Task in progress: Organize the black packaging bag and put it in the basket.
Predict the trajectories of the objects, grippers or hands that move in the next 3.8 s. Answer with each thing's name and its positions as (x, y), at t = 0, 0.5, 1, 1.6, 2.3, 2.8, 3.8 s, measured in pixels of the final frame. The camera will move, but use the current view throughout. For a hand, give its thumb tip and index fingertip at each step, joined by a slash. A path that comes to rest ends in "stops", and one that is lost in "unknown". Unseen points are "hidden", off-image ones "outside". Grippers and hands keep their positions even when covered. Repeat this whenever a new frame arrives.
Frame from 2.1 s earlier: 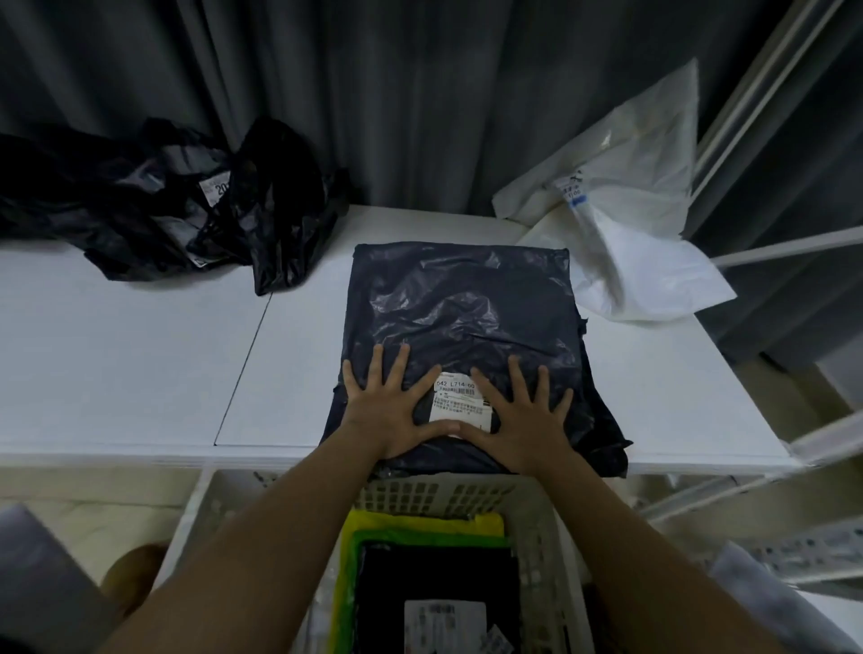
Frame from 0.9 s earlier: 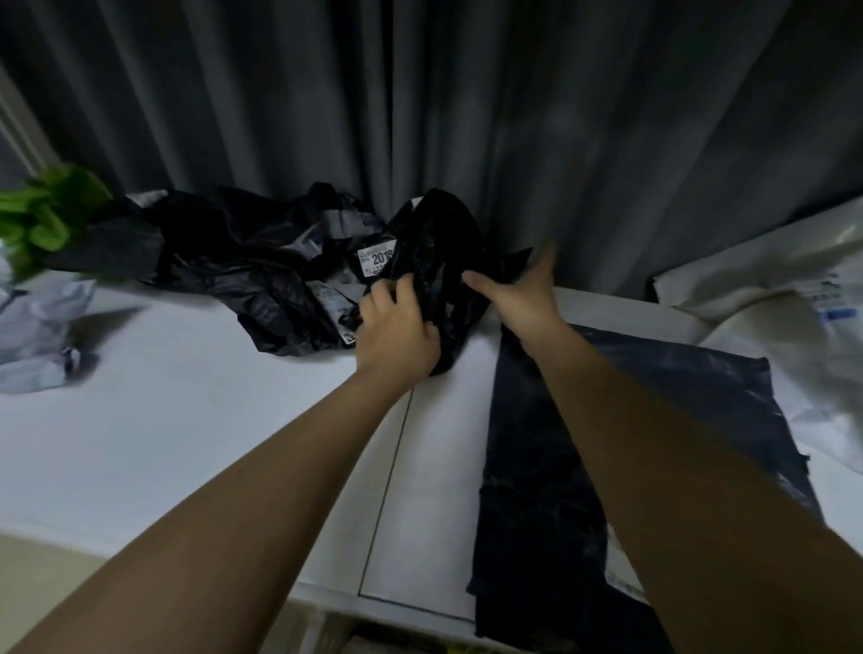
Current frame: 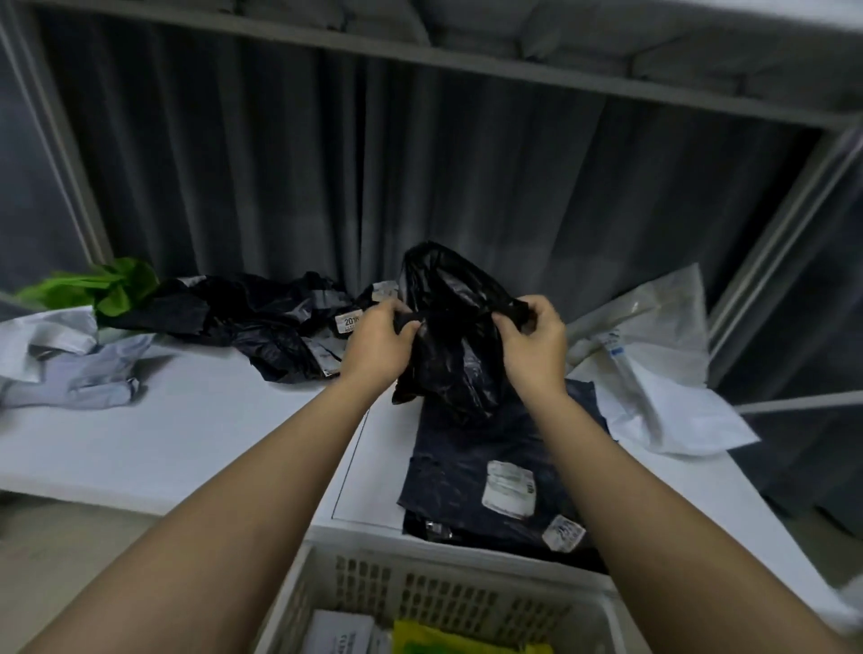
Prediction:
large black mailer bag with white labels: (456, 328) (510, 407) (537, 358) (521, 430) (504, 473) (509, 452) (516, 430)
left hand: (416, 316)/(408, 312) (418, 356)/(415, 358) (454, 363)/(462, 360) (482, 429)/(469, 385) (441, 482)/(478, 470) (453, 389)/(433, 377) (462, 365)/(468, 376)
right hand: (498, 311)/(509, 312) (612, 385)/(621, 393) (618, 413)/(615, 402) (574, 496)/(578, 492) (559, 444)/(546, 424) (586, 420)/(581, 412) (613, 380)/(590, 397)

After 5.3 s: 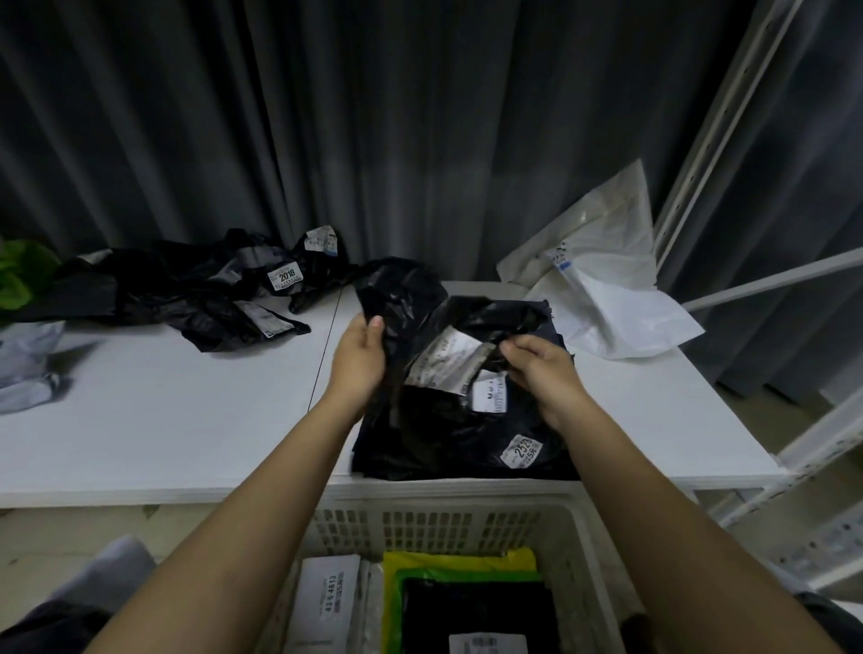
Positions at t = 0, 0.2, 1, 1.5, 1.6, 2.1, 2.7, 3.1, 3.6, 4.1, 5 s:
large black mailer bag with white labels: (442, 357) (445, 363) (466, 389) (454, 398) (453, 398) (457, 395) (467, 391) (460, 357) (462, 393) (457, 379) (459, 402)
left hand: (376, 314)/(389, 311) (340, 303)/(349, 308) (432, 388)/(423, 368) (429, 409)/(421, 378) (429, 411)/(420, 380) (429, 412)/(420, 382) (487, 459)/(439, 404) (391, 405)/(401, 355) (393, 452)/(417, 390) (393, 433)/(402, 380) (438, 436)/(424, 402)
right hand: (500, 346)/(497, 342) (543, 343)/(540, 339) (432, 380)/(448, 346) (436, 420)/(450, 382) (436, 423)/(450, 383) (474, 400)/(476, 371) (487, 439)/(502, 443) (521, 387)/(529, 388) (557, 473)/(539, 473) (604, 423)/(591, 429) (497, 444)/(508, 414)

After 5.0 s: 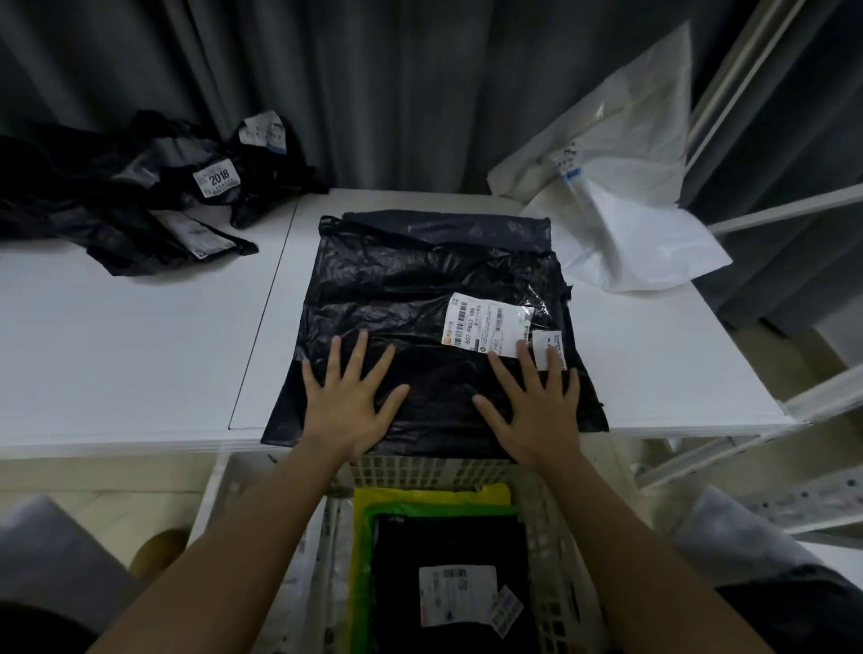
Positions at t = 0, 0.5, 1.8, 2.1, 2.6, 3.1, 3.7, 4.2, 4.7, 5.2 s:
large black mailer bag with white labels: (434, 340) (436, 339) (433, 350) (432, 343) (456, 287) (455, 307) (451, 307) (447, 311) (456, 318) (456, 315)
left hand: (406, 384)/(393, 338) (407, 357)/(390, 337) (405, 311)/(367, 263) (315, 313)/(295, 317) (324, 259)/(320, 263) (443, 330)/(433, 289) (433, 346)/(417, 302) (436, 344)/(433, 252) (430, 345)/(435, 270) (435, 346)/(425, 283)
right hand: (477, 390)/(492, 353) (479, 366)/(494, 353) (459, 302)/(486, 253) (548, 337)/(574, 297) (598, 272)/(591, 244) (451, 338)/(466, 288) (453, 351)/(472, 302) (455, 355)/(485, 295) (462, 356)/(484, 292) (459, 360)/(481, 299)

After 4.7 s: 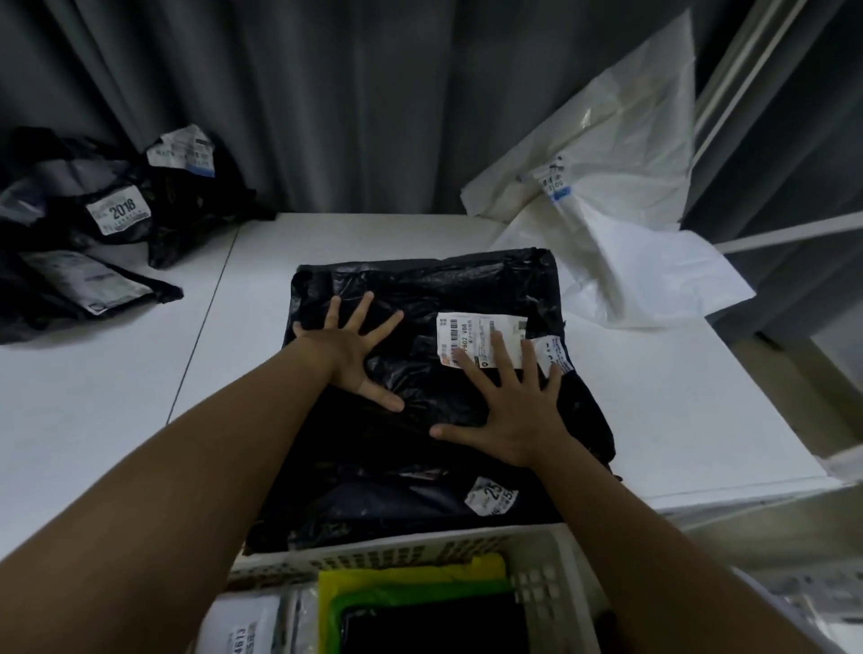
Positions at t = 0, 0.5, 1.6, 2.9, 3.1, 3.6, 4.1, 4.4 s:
large black mailer bag with white labels: (429, 378) (429, 372) (410, 388) outside outside outside outside outside
stack of flat dark gray mailer bags: (411, 502) (411, 502) (407, 554) outside outside outside outside outside
left hand: (397, 414)/(402, 315) (404, 414)/(390, 332) (275, 408)/(243, 382) outside/(192, 611) outside outside outside outside/(260, 642)
right hand: (436, 432)/(461, 343) (433, 433)/(459, 350) (515, 379)/(525, 333) outside/(577, 616) outside outside/(542, 644) outside/(543, 642) outside/(510, 628)

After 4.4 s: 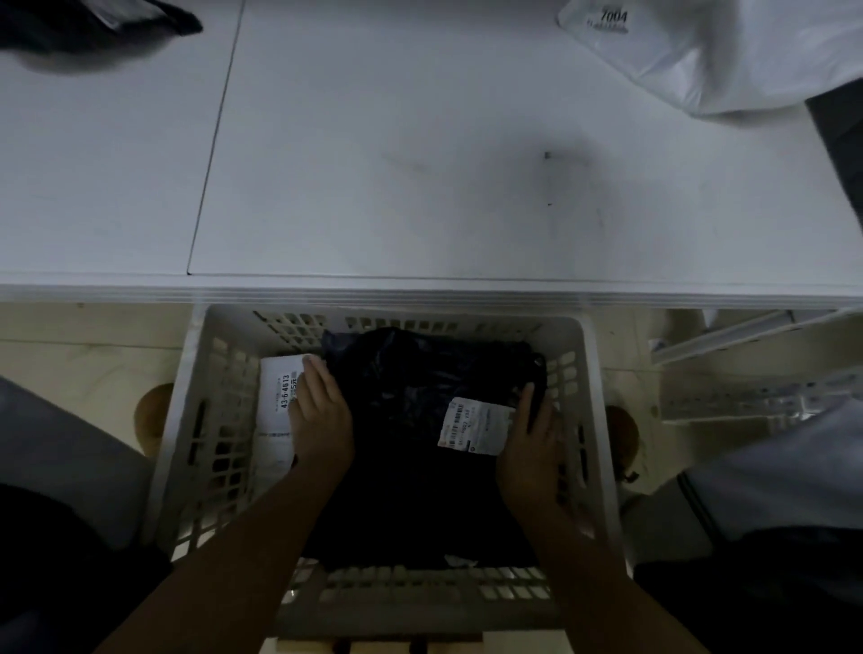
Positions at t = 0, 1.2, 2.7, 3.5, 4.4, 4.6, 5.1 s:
large black mailer bag with white labels: (429, 448) (426, 455) (416, 388) stops
small black mailer bag with white and purple label: (94, 22) (94, 22) (94, 22) (133, 79) (365, 149) (372, 150) (392, 184)
left hand: (335, 421)/(311, 385) (377, 455)/(391, 400) outside outside (264, 244)/(263, 140) (232, 230)/(242, 121) (357, 143)/(351, 90)
right hand: (487, 474)/(524, 397) (452, 459)/(433, 407) (49, 59)/(68, 48) (197, 122)/(153, 95) (464, 222)/(447, 206) (470, 204)/(445, 172) (399, 113)/(414, 75)

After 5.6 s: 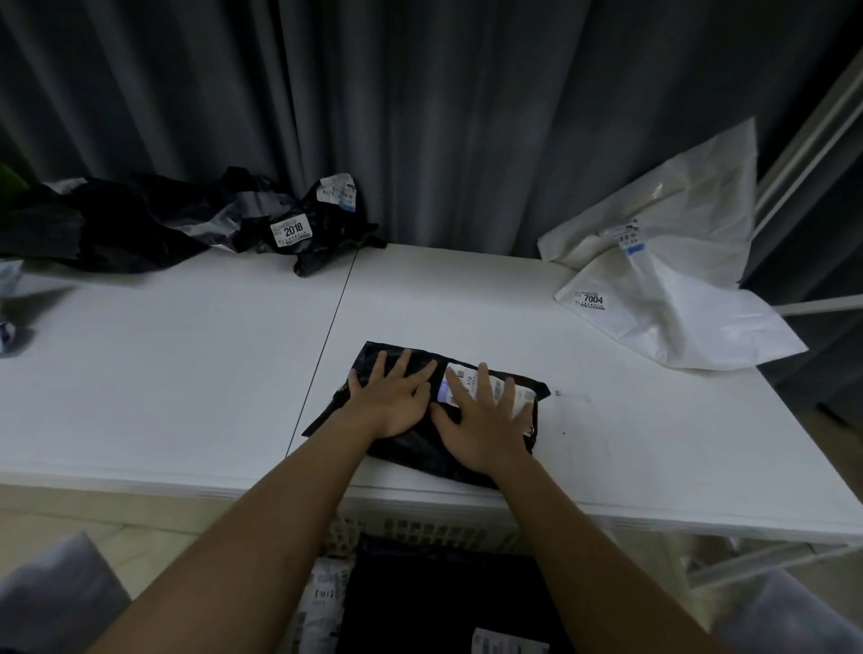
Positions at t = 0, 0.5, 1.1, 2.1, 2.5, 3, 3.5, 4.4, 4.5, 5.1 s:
small black mailer bag with white and purple label: (431, 411) (427, 417) (425, 425) (427, 431) (426, 429) (427, 427) (445, 426) (441, 432) stops
crumpled black mailer bag with 2018 label: (324, 222) (324, 222) (324, 222) (324, 222) (324, 222) (324, 222) (324, 222) (323, 225) (331, 234) (369, 259)
left hand: (427, 383)/(436, 356) (423, 393)/(424, 352) (421, 407)/(420, 361) (424, 409)/(418, 366) (425, 409)/(418, 365) (431, 408)/(418, 370) (346, 367)/(353, 362) (237, 275)/(247, 265) (241, 277)/(252, 267) (343, 305)/(296, 233)
right hand: (431, 403)/(450, 365) (428, 404)/(446, 361) (426, 417)/(441, 375) (456, 416)/(483, 375) (437, 430)/(455, 401) (442, 432)/(459, 395) (394, 359)/(388, 352) (301, 264)/(262, 197) (304, 264)/(282, 222) (393, 242)/(366, 217)

